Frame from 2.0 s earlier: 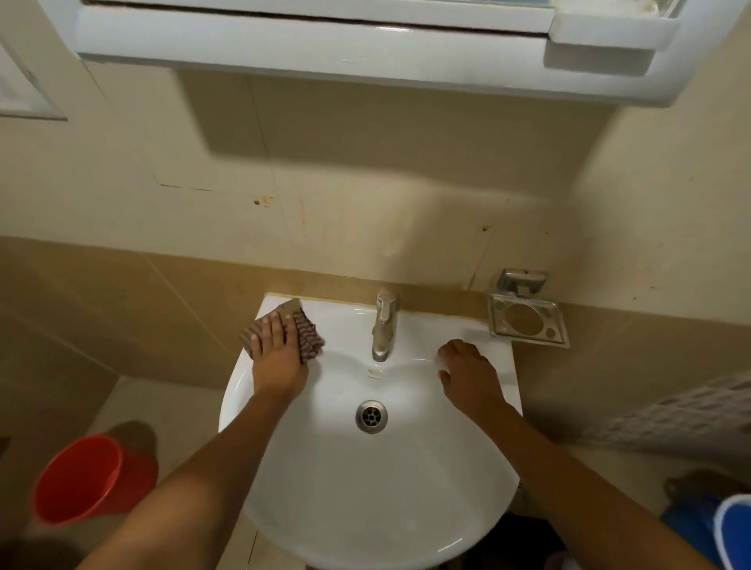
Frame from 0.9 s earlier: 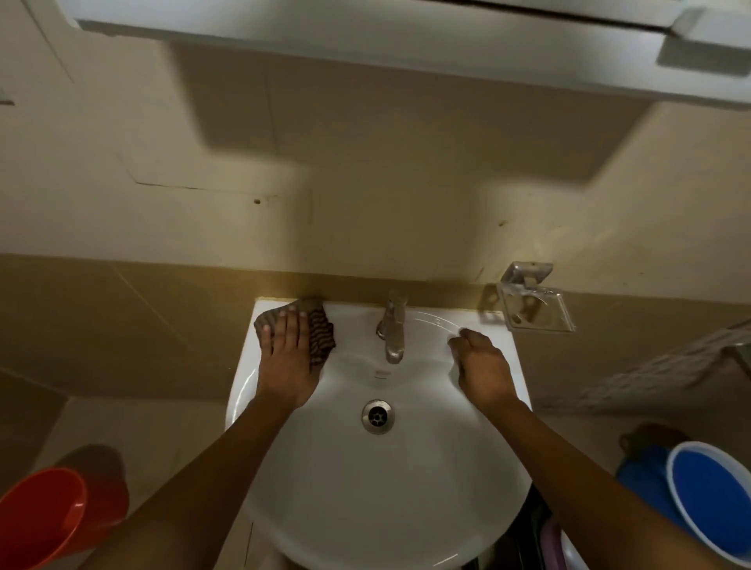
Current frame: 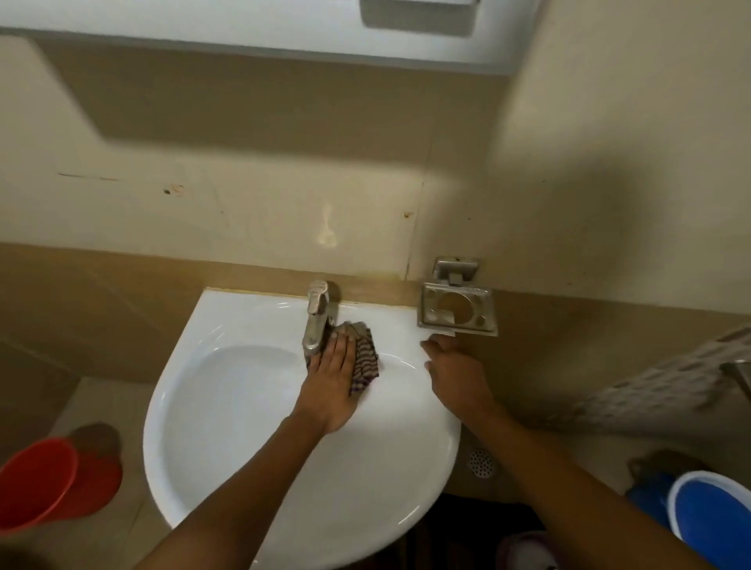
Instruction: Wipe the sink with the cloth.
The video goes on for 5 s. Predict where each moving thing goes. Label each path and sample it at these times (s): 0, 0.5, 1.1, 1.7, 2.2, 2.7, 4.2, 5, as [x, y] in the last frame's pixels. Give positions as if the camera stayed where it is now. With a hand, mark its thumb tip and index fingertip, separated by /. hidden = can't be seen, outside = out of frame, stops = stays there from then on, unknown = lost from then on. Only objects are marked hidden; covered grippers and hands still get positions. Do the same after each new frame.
dark brown checked cloth: [350, 355] [419, 355] [440, 386] [389, 528] [280, 558] [318, 552] [232, 416] [356, 446]
left hand: [366, 377]/[349, 335] [451, 381]/[431, 336] [466, 420]/[467, 376] outside/[401, 486] outside/[297, 512] outside/[315, 523] [239, 453]/[244, 404] [394, 462]/[353, 432]
right hand: [429, 365]/[424, 345] [455, 364]/[450, 356] [484, 392]/[470, 382] [433, 469]/[430, 449] [408, 526]/[397, 520] [402, 520]/[393, 511] [358, 508]/[368, 496] [425, 461]/[415, 450]

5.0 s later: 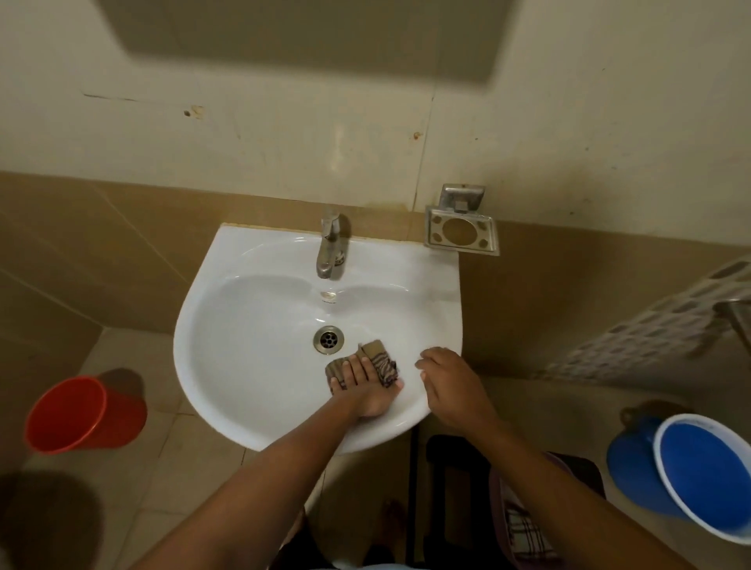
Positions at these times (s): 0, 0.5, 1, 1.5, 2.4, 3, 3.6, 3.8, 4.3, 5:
dark brown checked cloth: [365, 367] [295, 339] [280, 291] [334, 311] [407, 382] [290, 412] [248, 440] [257, 446] [356, 434] [580, 513]
left hand: [400, 378]/[361, 356] [276, 320]/[299, 318] [273, 259]/[281, 277] [327, 278]/[326, 304] [418, 404]/[416, 372] [291, 391]/[309, 405] [239, 434]/[256, 417] [246, 430]/[257, 416] [321, 387]/[386, 409] [584, 463]/[583, 475]
right hand: [428, 372]/[420, 366] [428, 348]/[417, 344] [419, 343]/[414, 334] [447, 377]/[437, 353] [460, 363]/[450, 341] [352, 388]/[349, 381] [266, 441]/[274, 416] [278, 445]/[278, 420] [330, 455]/[356, 407] [573, 511]/[582, 492]

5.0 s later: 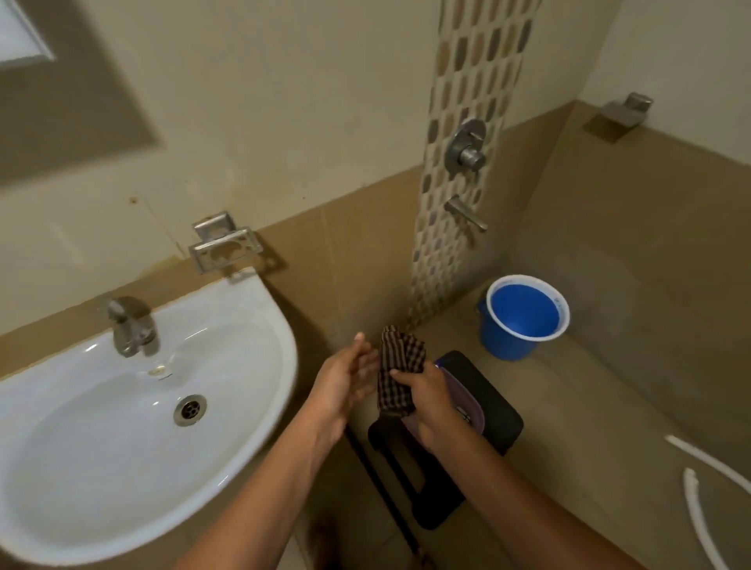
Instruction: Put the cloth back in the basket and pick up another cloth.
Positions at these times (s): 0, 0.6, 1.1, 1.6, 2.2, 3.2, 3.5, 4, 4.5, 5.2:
dark brown checked cloth: [399, 370] [431, 383] [434, 421] [420, 424] [414, 423] [457, 435] [452, 436] [453, 429] [457, 422] [457, 422]
cream plaid cloth: [450, 427] [450, 427] [450, 427] [450, 427] [452, 421] [495, 459] [492, 461] [489, 459] [491, 445] [432, 402]
left hand: [362, 335]/[380, 346] [427, 356]/[430, 362] [436, 404]/[438, 397] [424, 408]/[427, 401] [417, 407]/[423, 397] [456, 424]/[458, 417] [450, 427]/[450, 420] [450, 438]/[456, 431] [467, 415]/[473, 413] [419, 394]/[433, 401]
right hand: [391, 372]/[396, 359] [430, 371]/[433, 364] [457, 426]/[456, 416] [443, 414]/[453, 420] [439, 409]/[453, 424] [489, 446]/[507, 454] [486, 451]/[505, 455] [483, 447]/[501, 454] [483, 437]/[501, 442] [424, 409]/[439, 403]

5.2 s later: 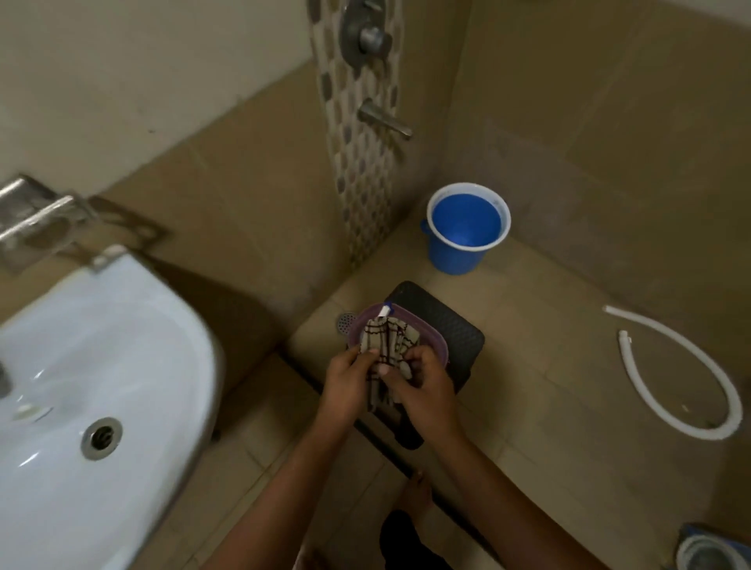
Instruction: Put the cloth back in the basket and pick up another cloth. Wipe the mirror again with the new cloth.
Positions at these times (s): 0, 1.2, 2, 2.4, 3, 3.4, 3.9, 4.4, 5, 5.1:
cream plaid cloth: [390, 355] outside hidden hidden hidden hidden hidden hidden hidden hidden
left hand: [373, 352]/[389, 357] outside unknown
right hand: [381, 368]/[397, 356] outside unknown

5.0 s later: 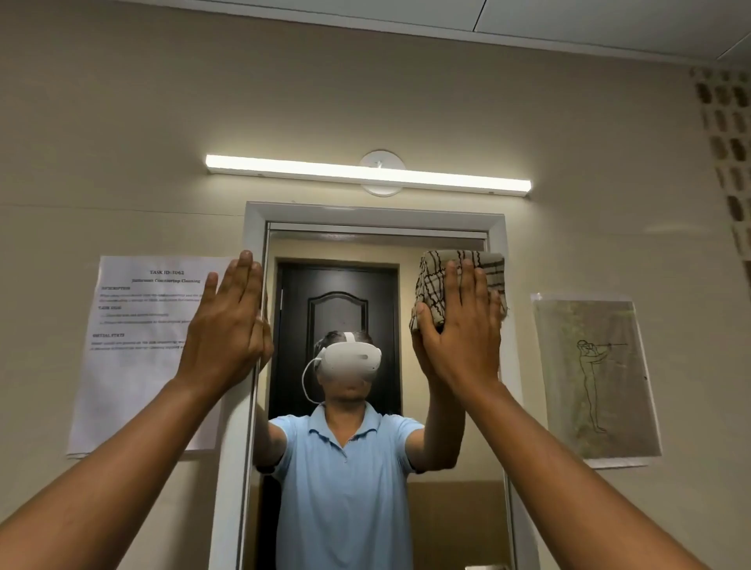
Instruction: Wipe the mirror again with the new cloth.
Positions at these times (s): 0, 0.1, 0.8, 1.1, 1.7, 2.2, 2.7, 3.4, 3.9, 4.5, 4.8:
cream plaid cloth: [460, 290] [453, 290] [305, 250] [303, 291] [374, 288] [460, 298] [461, 370] [308, 284] [307, 383] [457, 352] [459, 446]
left hand: [260, 316]/[256, 263] [260, 315]/[255, 262] [257, 316]/[255, 264] [252, 330]/[248, 281] [260, 365]/[259, 303] [255, 363]/[255, 304] [250, 369]/[252, 303] [250, 363]/[250, 309] [250, 425]/[247, 367] [253, 436]/[244, 378] [249, 438]/[242, 380]
right hand: [424, 304]/[458, 262] [415, 302]/[449, 261] [271, 284]/[285, 234] [270, 334]/[280, 278] [358, 330]/[356, 276] [428, 320]/[451, 274] [424, 386]/[455, 340] [269, 314]/[290, 263] [274, 431]/[286, 370] [427, 381]/[443, 331] [418, 473]/[446, 418]

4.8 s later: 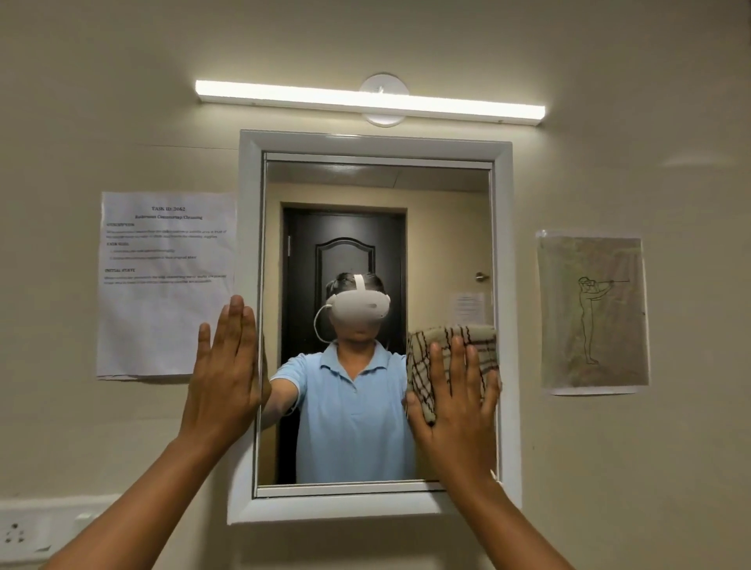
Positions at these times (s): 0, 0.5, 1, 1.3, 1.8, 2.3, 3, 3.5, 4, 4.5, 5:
cream plaid cloth: [453, 370] [358, 281] [294, 365] [315, 387] [461, 351] [439, 402] [296, 429] [402, 429] [469, 430] [401, 443] outside
left hand: [257, 361]/[247, 309] [253, 368]/[246, 314] [247, 388]/[239, 337] [254, 403]/[249, 348] [254, 418]/[248, 359] [253, 429]/[244, 375] [247, 447]/[245, 394] [241, 461]/[241, 402] [240, 465]/[240, 402] [242, 465]/[238, 404] outside/[285, 557]
right hand: [414, 393]/[442, 346] [317, 310]/[341, 261] [257, 402]/[275, 345] [298, 435]/[294, 376] [423, 374]/[451, 325] [393, 422]/[432, 381] [260, 461]/[282, 406] [363, 446]/[398, 402] [427, 436]/[477, 406] [368, 473]/[392, 416] outside/[371, 561]

